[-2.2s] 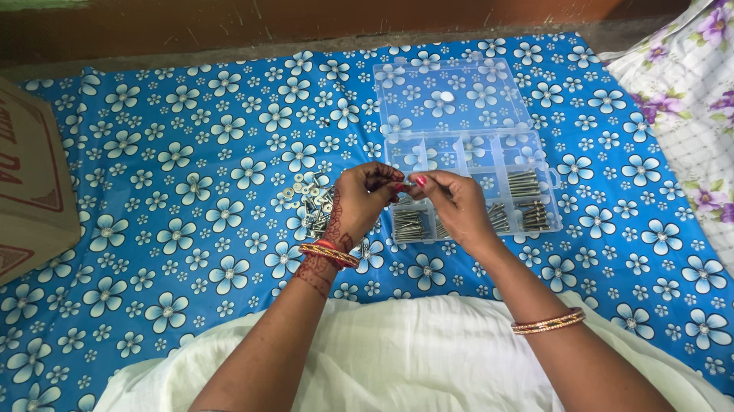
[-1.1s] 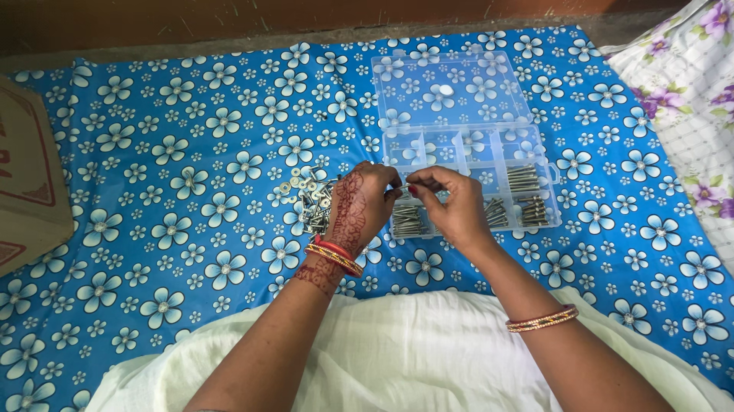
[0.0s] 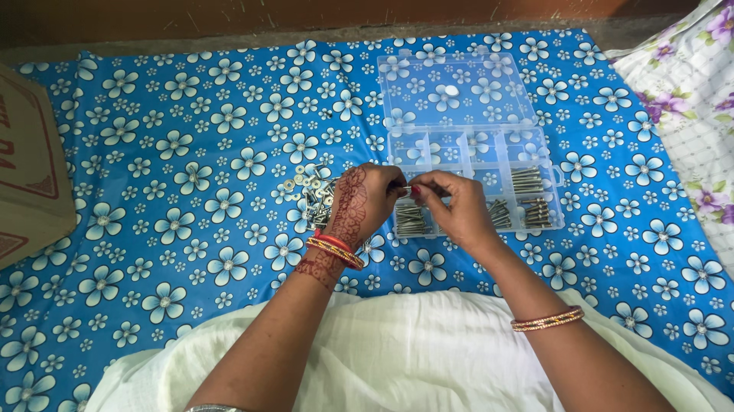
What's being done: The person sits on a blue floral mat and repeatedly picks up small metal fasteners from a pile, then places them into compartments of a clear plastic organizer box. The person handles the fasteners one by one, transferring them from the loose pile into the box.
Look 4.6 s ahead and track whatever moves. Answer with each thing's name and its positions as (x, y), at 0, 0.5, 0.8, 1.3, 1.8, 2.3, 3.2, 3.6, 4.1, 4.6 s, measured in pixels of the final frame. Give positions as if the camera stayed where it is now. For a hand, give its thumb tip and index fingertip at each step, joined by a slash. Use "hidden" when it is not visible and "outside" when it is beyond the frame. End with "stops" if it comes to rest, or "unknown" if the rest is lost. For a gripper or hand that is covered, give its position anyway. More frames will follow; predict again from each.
left hand: (398, 187)/(401, 187) (397, 187)/(402, 186) (403, 192)/(399, 189) (402, 191)/(397, 188) (371, 173)/(376, 168) (313, 189)/(316, 164) (342, 200)/(354, 179) (338, 234)/(338, 179) (325, 186)/(329, 178) (337, 207)/(338, 203)
right hand: (419, 189)/(412, 184) (417, 191)/(415, 183) (416, 192)/(413, 183) (417, 195)/(413, 186) (428, 189)/(420, 181) (421, 186)/(415, 184) (440, 234)/(435, 219) (434, 227)/(430, 210) (429, 220)/(424, 205) (428, 221)/(422, 205)

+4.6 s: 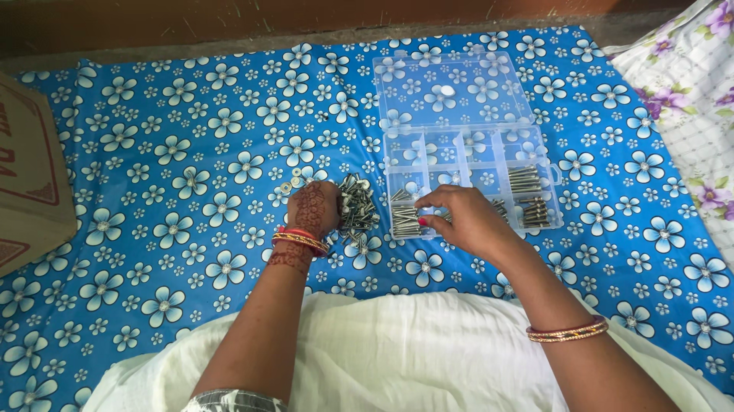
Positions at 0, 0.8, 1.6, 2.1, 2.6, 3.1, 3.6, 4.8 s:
small metal screw: hidden hidden (371, 190) (412, 194) (412, 192) (413, 190) (411, 193) (404, 176)
left hand: (333, 209)/(334, 205) (328, 202)/(329, 200) (366, 192)/(361, 187) (409, 197)/(404, 190) (404, 189)/(403, 190) (408, 194)/(404, 191) (409, 193)/(402, 189) (397, 178)/(393, 177)
right hand: (423, 221)/(416, 206) (421, 221)/(417, 209) (417, 210)/(411, 190) (418, 199)/(417, 192) (417, 197)/(417, 189) (422, 190)/(419, 184) (418, 195)/(416, 191) (434, 213)/(402, 197)

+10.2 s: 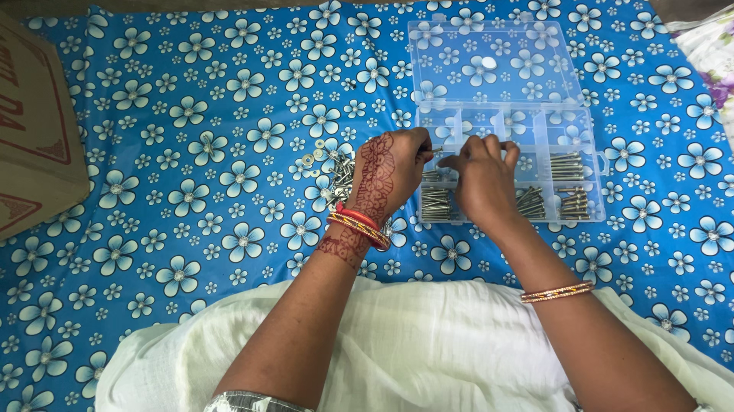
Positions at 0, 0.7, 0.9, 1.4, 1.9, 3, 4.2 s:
left hand: (426, 152)/(424, 152) (425, 151)/(422, 152) (426, 152)/(423, 153) (426, 152)/(422, 154) (423, 152)/(420, 152) (423, 148)/(417, 147) (353, 164)/(345, 154)
right hand: (465, 179)/(441, 166) (462, 182)/(435, 169) (455, 181)/(429, 171) (462, 188)/(443, 181) (461, 180)/(442, 169) (438, 152)/(431, 146) (472, 192)/(464, 169)

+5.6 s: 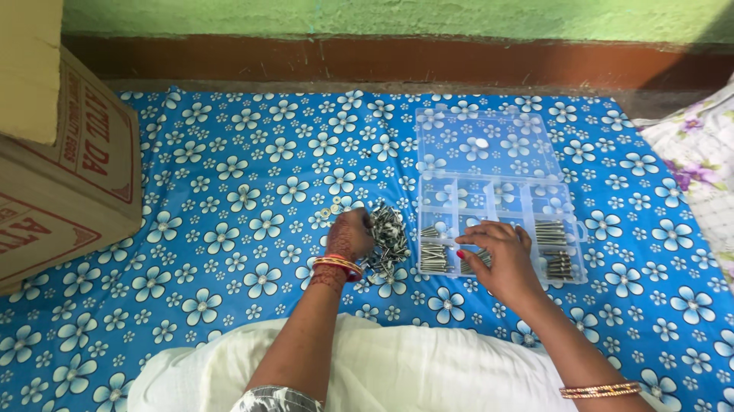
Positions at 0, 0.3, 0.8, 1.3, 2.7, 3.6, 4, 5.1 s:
left hand: (367, 235)/(370, 224) (356, 227)/(353, 221) (361, 230)/(355, 227) (362, 207)/(359, 207) (433, 233)/(437, 234) (435, 235)/(437, 235) (438, 236)/(439, 235) (441, 237)/(443, 235)
right hand: (463, 255)/(459, 244) (464, 253)/(461, 242) (463, 254)/(457, 243) (460, 250)/(457, 240) (456, 237)/(447, 231) (460, 240)/(458, 230) stops

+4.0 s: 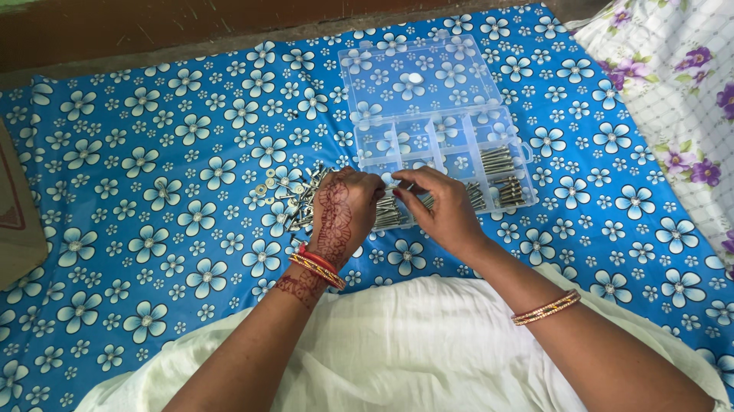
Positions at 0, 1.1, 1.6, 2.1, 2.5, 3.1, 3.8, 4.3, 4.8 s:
small metal screw: (390, 188) (392, 186) (403, 165) (399, 169) (393, 173) stops
left hand: (378, 190)/(380, 189) (382, 190)/(383, 188) (363, 184)/(361, 180) (364, 168)/(360, 163) (365, 170)/(361, 168) (382, 172)/(376, 174) (370, 171)/(371, 175) (385, 176)/(384, 176) (368, 176)/(374, 173)
right hand: (400, 193)/(396, 178) (402, 188)/(400, 181) (414, 172)/(408, 167) (411, 177)/(402, 170) (404, 179)/(396, 171) stops

